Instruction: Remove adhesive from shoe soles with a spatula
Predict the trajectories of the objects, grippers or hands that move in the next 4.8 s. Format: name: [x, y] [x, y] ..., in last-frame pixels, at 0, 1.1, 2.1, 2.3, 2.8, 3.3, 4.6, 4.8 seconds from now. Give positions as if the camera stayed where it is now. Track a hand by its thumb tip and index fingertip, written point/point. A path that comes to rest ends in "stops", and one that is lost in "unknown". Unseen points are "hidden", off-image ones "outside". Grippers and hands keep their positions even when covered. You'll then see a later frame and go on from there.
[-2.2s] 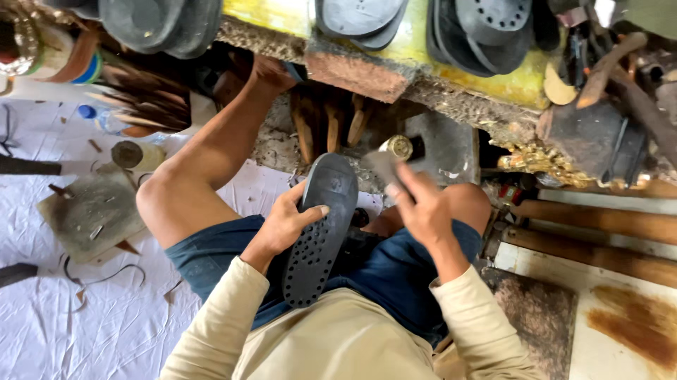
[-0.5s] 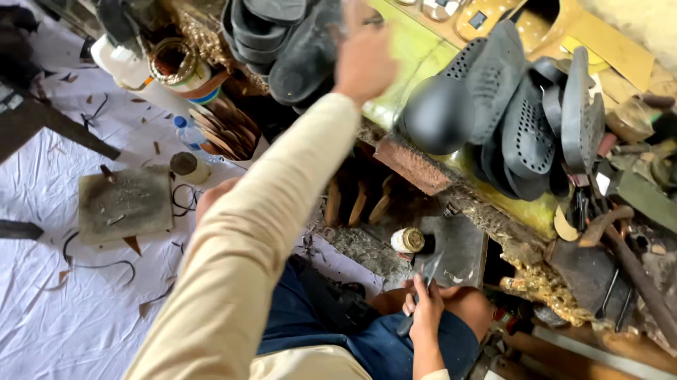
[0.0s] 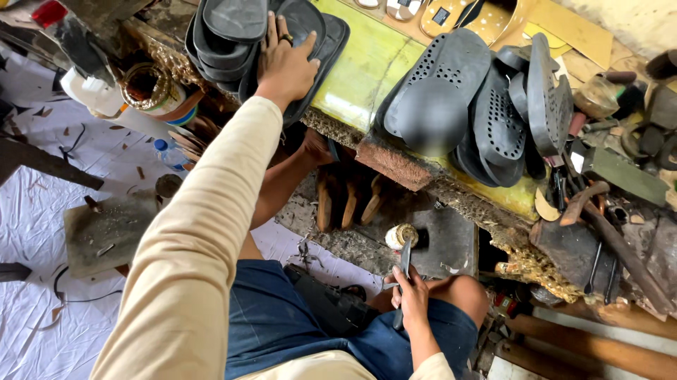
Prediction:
metal spatula: [405, 264] [381, 234] [344, 218] [385, 208] [414, 241] [357, 243] [414, 222] [349, 260]
black perforated shoe sole: [291, 47] [341, 224] [343, 260] [346, 259] [346, 234] [357, 217] [353, 268] [340, 245]
left hand: [320, 59]/[314, 29] [316, 220]/[314, 200] [329, 233]/[330, 206] [332, 238]/[334, 213] [323, 227]/[319, 205] [337, 250]/[341, 247] [345, 289]/[349, 257] [336, 278]/[338, 237]
right hand: [395, 269]/[396, 260] [361, 254]/[378, 234] [346, 233]/[352, 207] [385, 224]/[392, 217] [388, 254]/[410, 236] [358, 263]/[370, 241] [391, 240]/[412, 223] [352, 272]/[362, 251]

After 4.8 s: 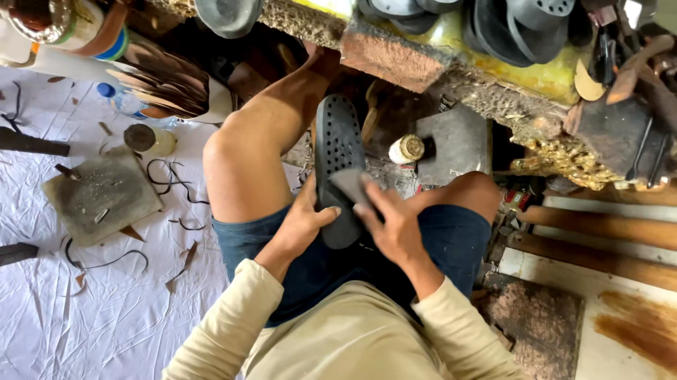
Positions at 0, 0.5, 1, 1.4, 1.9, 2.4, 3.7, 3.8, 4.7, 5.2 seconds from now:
metal spatula: [352, 187] [346, 195] [350, 186] [348, 203] [346, 191] [407, 170] [400, 166] [378, 169] [440, 131] [426, 183]
black perforated shoe sole: [340, 171] [342, 161] [341, 167] [349, 170] [340, 164] [356, 184] [357, 182] [345, 192] [339, 213] [417, 22]
left hand: [341, 207]/[336, 163] [341, 206]/[339, 165] [338, 208]/[333, 171] [344, 212]/[337, 172] [341, 204]/[327, 167] [336, 229]/[332, 180] [346, 218]/[341, 180] [339, 196]/[336, 169] [351, 195]/[327, 162] outside
right hand: [358, 199]/[365, 174] [356, 215]/[350, 186] [356, 202]/[356, 179] [360, 218]/[359, 192] [352, 208]/[352, 183] [391, 188]/[400, 171] [380, 186]/[388, 169] [361, 196]/[374, 170] [433, 155]/[439, 149] [428, 165]/[421, 167]

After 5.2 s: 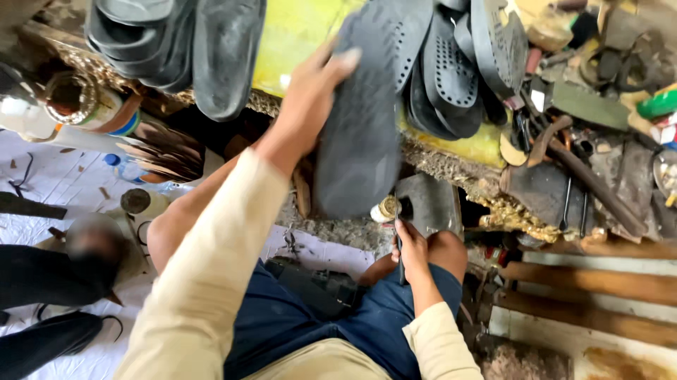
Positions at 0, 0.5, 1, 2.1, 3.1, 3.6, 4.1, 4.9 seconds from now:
metal spatula: [399, 237] [390, 224] [383, 221] [322, 211] [342, 238] [335, 226] [327, 222] [396, 205]
black perforated shoe sole: [361, 111] [429, 72] stops
black perforated shoe sole: [227, 51] [227, 51] [229, 44] [303, 265] [307, 242] [314, 233] [313, 228] [305, 253]
left hand: [364, 61]/[346, 33] [262, 69]/[237, 27] [254, 63]/[236, 30] [309, 234]/[304, 202] [289, 220]/[286, 199] [316, 252]/[297, 212] [314, 244]/[303, 208] [226, 247]/[251, 250]
right hand: [399, 221]/[393, 223] [391, 221]/[385, 224] [384, 221]/[381, 227] [329, 233]/[335, 204] [344, 249]/[354, 224] [335, 244]/[344, 216] [331, 241]/[332, 216] [373, 230]/[387, 206]

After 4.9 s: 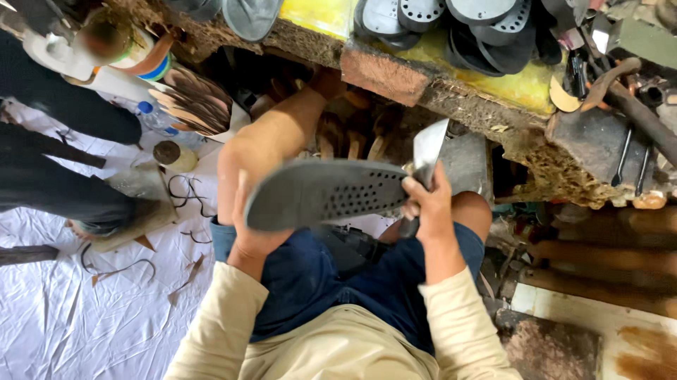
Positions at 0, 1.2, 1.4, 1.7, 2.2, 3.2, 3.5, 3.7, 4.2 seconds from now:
metal spatula: [426, 156] [377, 158] [459, 155] [425, 184] [419, 171] [413, 158] [324, 172] [319, 174] [380, 185]
black perforated shoe sole: [330, 194] [336, 219] [332, 242] [375, 135] outside stops
black perforated shoe sole: [252, 16] [252, 16] [252, 16] [252, 16] outside [325, 181] [315, 221] [305, 228] [318, 251]
left hand: [252, 185]/[276, 189] [330, 221]/[343, 183] [327, 243]/[342, 200] [364, 117]/[363, 83] outside [324, 154]/[303, 116] [326, 197]/[295, 174] [316, 207]/[289, 187] [328, 232]/[308, 207]
right hand: [400, 181]/[417, 158] [391, 179]/[397, 166] [448, 169]/[456, 165] [412, 183]/[423, 176] [414, 186]/[418, 177] [407, 181]/[418, 156] [336, 192]/[335, 161] [329, 193]/[327, 165] [374, 197]/[380, 185]

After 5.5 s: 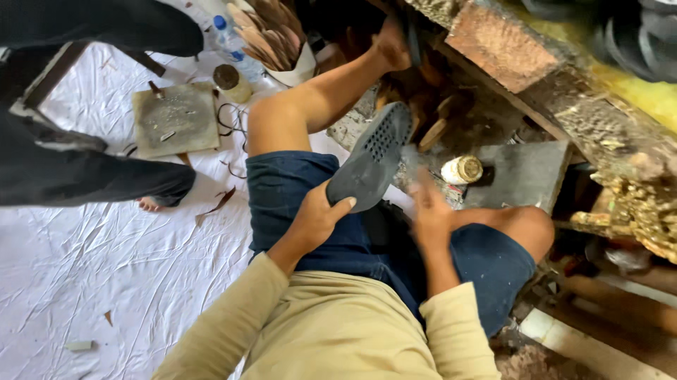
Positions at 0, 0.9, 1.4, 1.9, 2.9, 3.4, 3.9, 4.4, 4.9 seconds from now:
metal spatula: [413, 169] [403, 172] [388, 163] [487, 192] [453, 166] [458, 164] [463, 163] [456, 157] [431, 153]
black perforated shoe sole: [371, 158] [379, 195] [387, 203] [409, 198] outside stops
black perforated shoe sole: outside outside outside outside outside outside [366, 196] [360, 186] [374, 208]
left hand: [357, 199]/[353, 178] [368, 190]/[363, 163] [378, 187]/[378, 166] [391, 172]/[395, 149] outside outside [312, 155]/[328, 170] [350, 168]/[358, 148] [377, 185]/[381, 162]
right hand: [417, 187]/[425, 175] [404, 190]/[419, 170] [389, 182]/[398, 156] [497, 194]/[495, 196] [450, 177]/[445, 183] unknown

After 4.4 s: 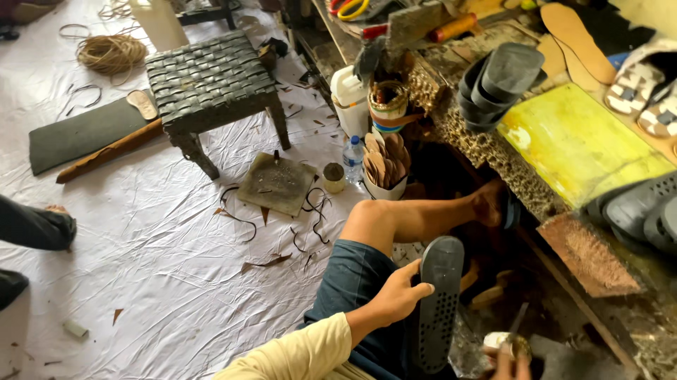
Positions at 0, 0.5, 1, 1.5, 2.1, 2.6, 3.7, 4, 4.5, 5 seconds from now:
metal spatula: [518, 325] [500, 308] [454, 292] [459, 294] [484, 332] [547, 356] [531, 323] [499, 311] [463, 315] [533, 333]
black perforated shoe sole: [437, 304] [436, 331] [425, 326] [425, 330] [444, 290] [447, 283] [455, 309] [443, 314] [448, 312] [447, 323]
left hand: [432, 285]/[443, 273] [447, 311]/[454, 294] [444, 301]/[453, 288] [435, 302]/[439, 298] [429, 267]/[432, 260] [418, 263]/[422, 268] [418, 327]/[430, 306] [441, 324]/[442, 306] [441, 325]/[432, 294] [435, 337]/[438, 312]
right hand: [498, 344]/[504, 338] [477, 319]/[498, 313] [458, 322]/[469, 307] [454, 315]/[467, 297] [460, 347]/[480, 335] [522, 342]/[547, 343] [504, 332]/[526, 329] [475, 321]/[503, 312] [456, 342]/[470, 323] [531, 355]/[547, 350]

